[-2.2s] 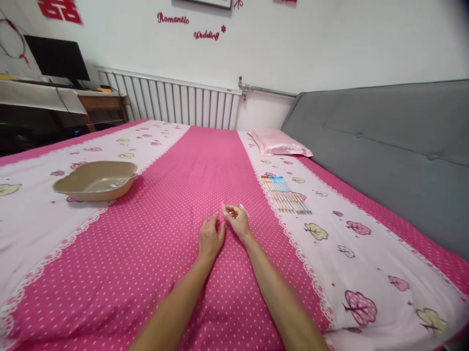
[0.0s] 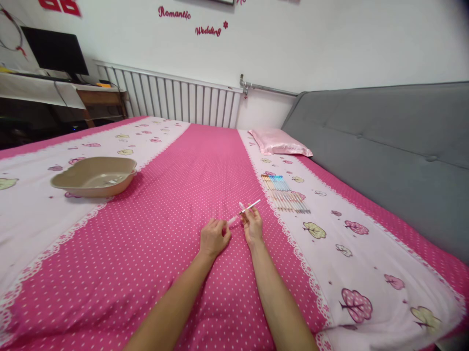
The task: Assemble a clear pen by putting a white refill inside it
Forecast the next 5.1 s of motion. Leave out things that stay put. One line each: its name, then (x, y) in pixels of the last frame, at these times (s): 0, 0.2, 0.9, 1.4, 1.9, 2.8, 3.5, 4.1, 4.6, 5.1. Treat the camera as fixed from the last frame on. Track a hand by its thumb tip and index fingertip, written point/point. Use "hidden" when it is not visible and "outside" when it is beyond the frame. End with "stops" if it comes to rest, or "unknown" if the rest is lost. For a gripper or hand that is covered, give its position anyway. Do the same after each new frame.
white pen refill: (249, 207) (249, 207) (245, 204) (244, 205) (221, 206) (223, 209) stops
clear pen front grip section: (232, 221) (232, 221) (231, 220) (231, 219) (220, 214) (221, 216) stops
clear pinkish pen barrel: (243, 207) (243, 207) (243, 207) (243, 207) (244, 208) (244, 194) (231, 190) (228, 191) (224, 195) (224, 198)
left hand: (226, 227)/(225, 230) (225, 227)/(226, 230) (226, 226)/(226, 228) (226, 225)/(226, 226) (219, 220)/(219, 217) (219, 223)/(221, 223) stops
right hand: (246, 210)/(248, 206) (245, 210)/(247, 206) (239, 212)/(239, 207) (239, 213)/(236, 211) (248, 213)/(250, 207) (242, 194)/(242, 198) (230, 194)/(229, 191) (227, 196)/(226, 193) (224, 200)/(223, 196) (224, 203)/(222, 200)

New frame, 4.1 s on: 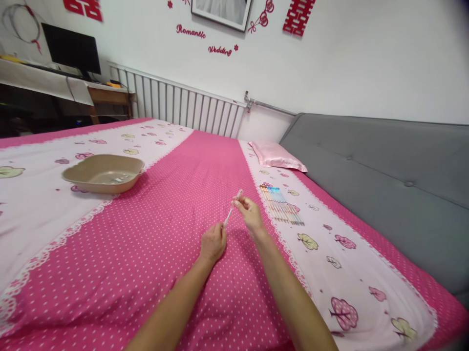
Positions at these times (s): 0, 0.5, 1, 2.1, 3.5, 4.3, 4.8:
clear pen front grip section: (226, 222) (225, 223) (225, 222) (225, 222) (241, 193) (241, 204) (244, 208)
clear pinkish pen barrel: (238, 197) (234, 200) (232, 203) (231, 205) (246, 176) (248, 184) (250, 188)
left hand: (223, 229)/(224, 229) (222, 230)/(223, 229) (223, 229)/(223, 229) (223, 229)/(224, 228) (242, 197)/(243, 198) (242, 207)/(242, 208) (244, 211)/(247, 212)
right hand: (234, 202)/(233, 199) (231, 205)/(229, 202) (230, 208)/(228, 205) (227, 213)/(226, 210) (246, 183)/(242, 181) (248, 193)/(247, 188) (250, 195)/(249, 187)

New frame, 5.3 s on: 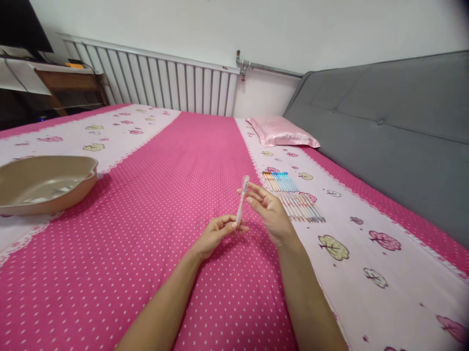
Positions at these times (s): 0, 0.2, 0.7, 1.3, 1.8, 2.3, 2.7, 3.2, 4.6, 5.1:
clear pinkish pen barrel: (244, 188) (245, 189) (245, 189) (245, 189) (243, 189) (243, 189) (247, 191) (244, 190) (239, 195) (237, 195)
right hand: (246, 198)/(245, 183) (245, 201)/(244, 186) (246, 201)/(244, 185) (245, 202)/(244, 185) (244, 204)/(242, 187) (244, 202)/(241, 187) (241, 205)/(242, 192) (244, 204)/(239, 189) (235, 211)/(234, 200) (233, 211)/(233, 202)

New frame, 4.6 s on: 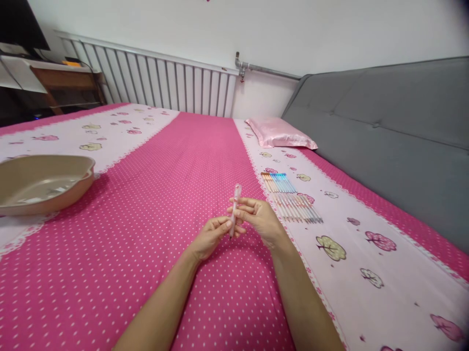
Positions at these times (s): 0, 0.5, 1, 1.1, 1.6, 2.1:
clear pen front grip section: (232, 226) (232, 225) (226, 218) (217, 211) (215, 212) (218, 208)
clear pinkish pen barrel: (237, 196) (235, 196) (220, 191) (206, 188) (205, 191) (209, 188)
left hand: (233, 222)/(241, 225) (234, 222)/(238, 231) (229, 216)/(231, 214) (221, 210)/(220, 208) (223, 211)/(215, 215) (221, 209)/(221, 208)
right hand: (233, 212)/(232, 201) (232, 212)/(232, 203) (229, 212)/(230, 198) (225, 217)/(228, 203) (216, 223)/(221, 218) (221, 219)/(222, 215)

